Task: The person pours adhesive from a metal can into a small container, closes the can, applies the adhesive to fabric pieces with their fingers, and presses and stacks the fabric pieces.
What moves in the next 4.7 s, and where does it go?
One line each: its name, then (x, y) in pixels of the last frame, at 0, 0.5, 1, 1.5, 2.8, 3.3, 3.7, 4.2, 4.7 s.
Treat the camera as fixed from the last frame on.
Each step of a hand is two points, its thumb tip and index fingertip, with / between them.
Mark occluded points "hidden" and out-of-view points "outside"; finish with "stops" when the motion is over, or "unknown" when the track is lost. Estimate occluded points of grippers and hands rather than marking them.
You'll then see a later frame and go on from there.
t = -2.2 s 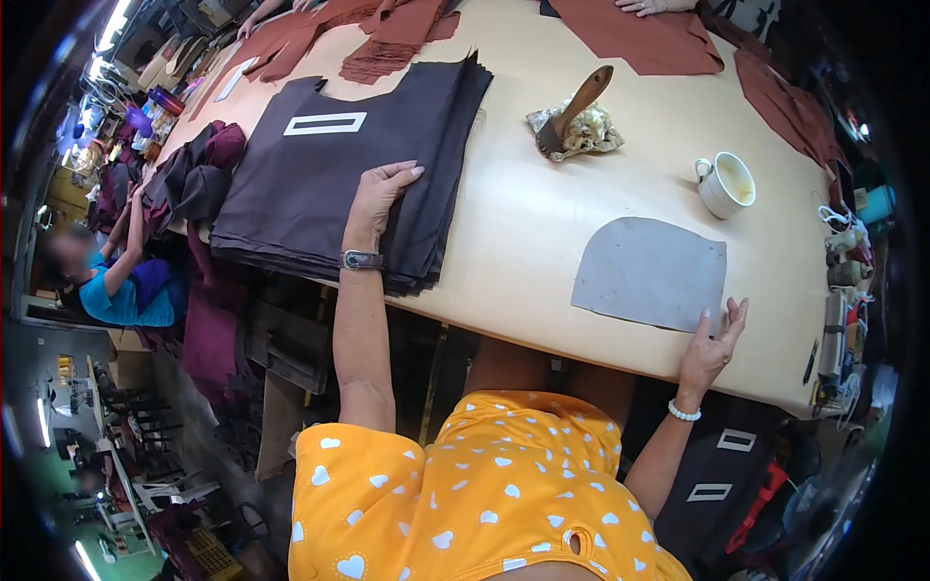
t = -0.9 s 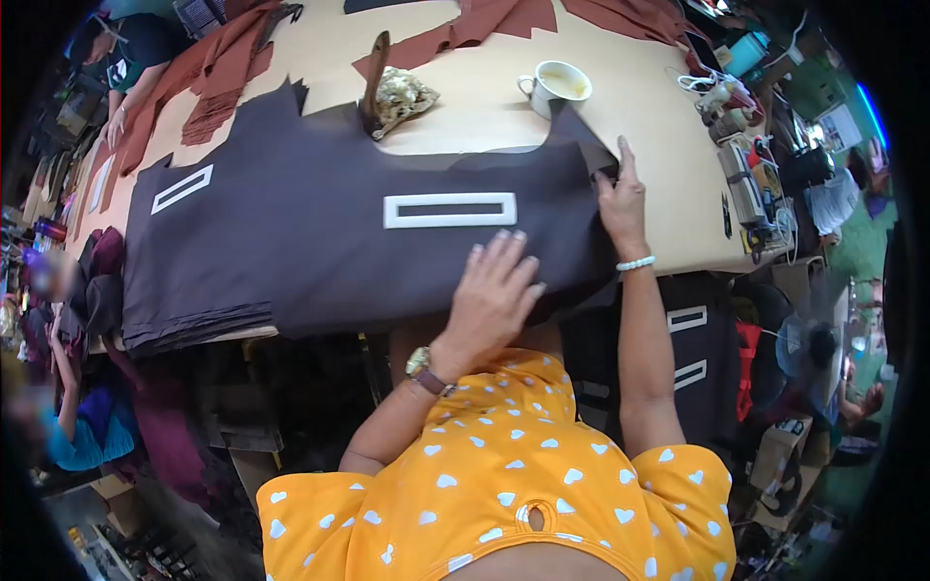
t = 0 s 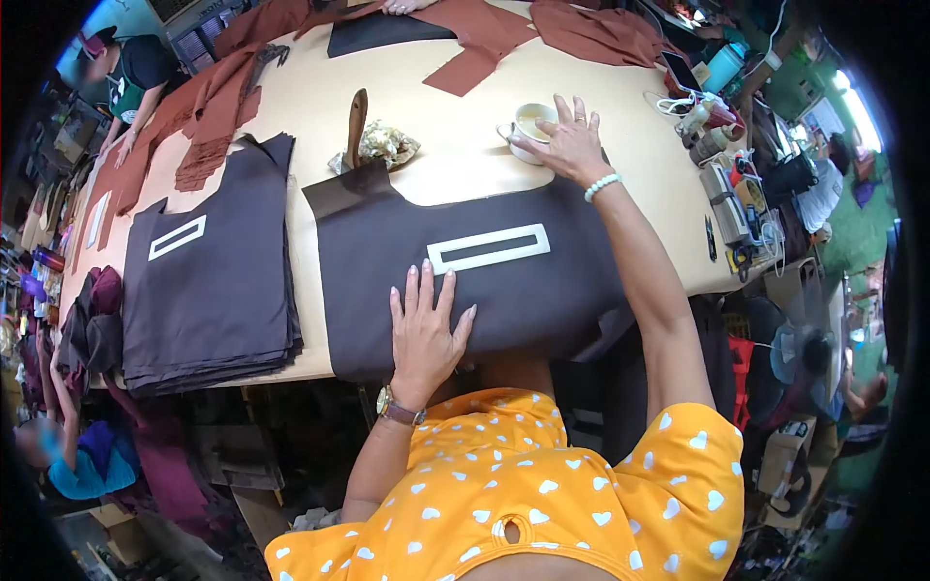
dark fabric panel with white rectangular frame: (484, 273) (481, 276) (481, 276) (481, 276) (481, 276) (481, 276) (472, 277) (487, 271) (497, 302)
right hand: (512, 142)/(544, 126) (568, 150)/(551, 139) (566, 266)/(533, 232) (548, 266)/(545, 233) unknown

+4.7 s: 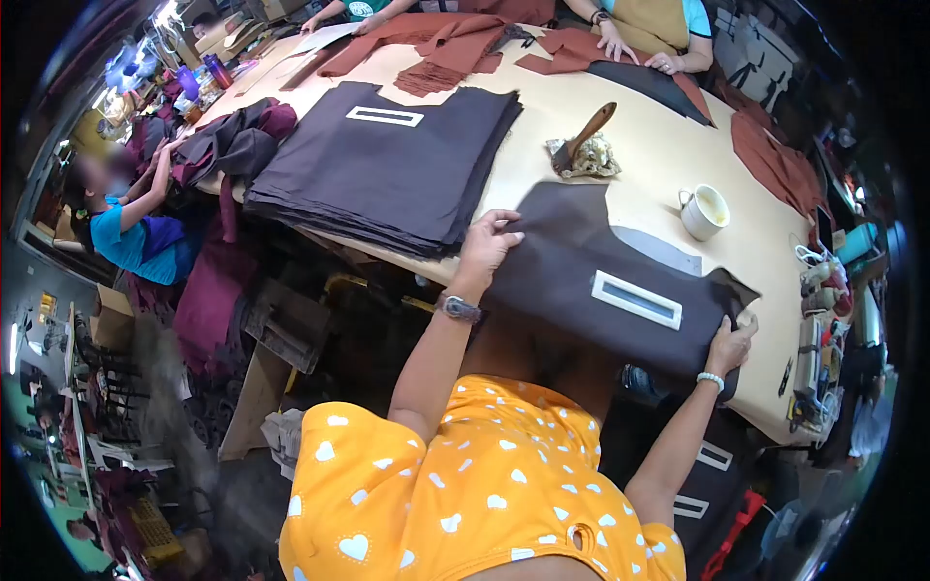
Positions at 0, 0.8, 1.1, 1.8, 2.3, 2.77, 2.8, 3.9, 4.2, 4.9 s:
dark fabric panel with white rectangular frame: (625, 312) (647, 554) outside (648, 543) (673, 547) stops
dark fabric panel with white rectangular frame: (378, 163) (378, 163) (378, 163) (378, 163) (378, 163) (378, 163) (378, 163) (426, 181) (508, 237) (626, 291)
left hand: (519, 241)/(516, 215) (629, 486)/(659, 485) (614, 560)/(646, 561) (603, 523)/(628, 493) (640, 479)/(660, 447) (527, 218)/(522, 194) (513, 201)/(505, 178) (515, 241)/(512, 234) (626, 328)/(626, 320) (592, 280)/(594, 245)
right hand: (725, 318)/(754, 316) outside outside (715, 547)/(734, 545) (749, 467)/(770, 482) (590, 281)/(618, 249) (575, 276)/(600, 241) (524, 225)/(573, 197) (638, 250)/(671, 233) (738, 271)/(768, 254)

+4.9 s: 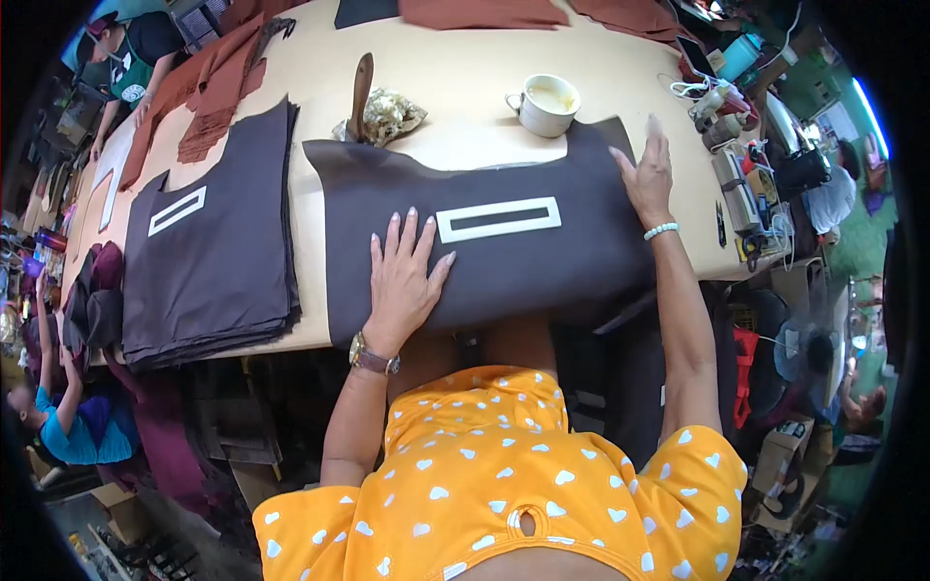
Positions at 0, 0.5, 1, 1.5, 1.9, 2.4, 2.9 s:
left hand: (447, 260)/(429, 220) (450, 261)/(433, 220) (457, 268)/(434, 220) (459, 268)/(434, 223) (459, 268)/(434, 223) (446, 260)/(422, 218) (403, 243)/(372, 205)
right hand: (617, 148)/(645, 115) (527, 107)/(556, 98) (579, 156)/(551, 140) (569, 233)/(553, 200) (562, 238)/(562, 206) (555, 239)/(538, 197) unknown

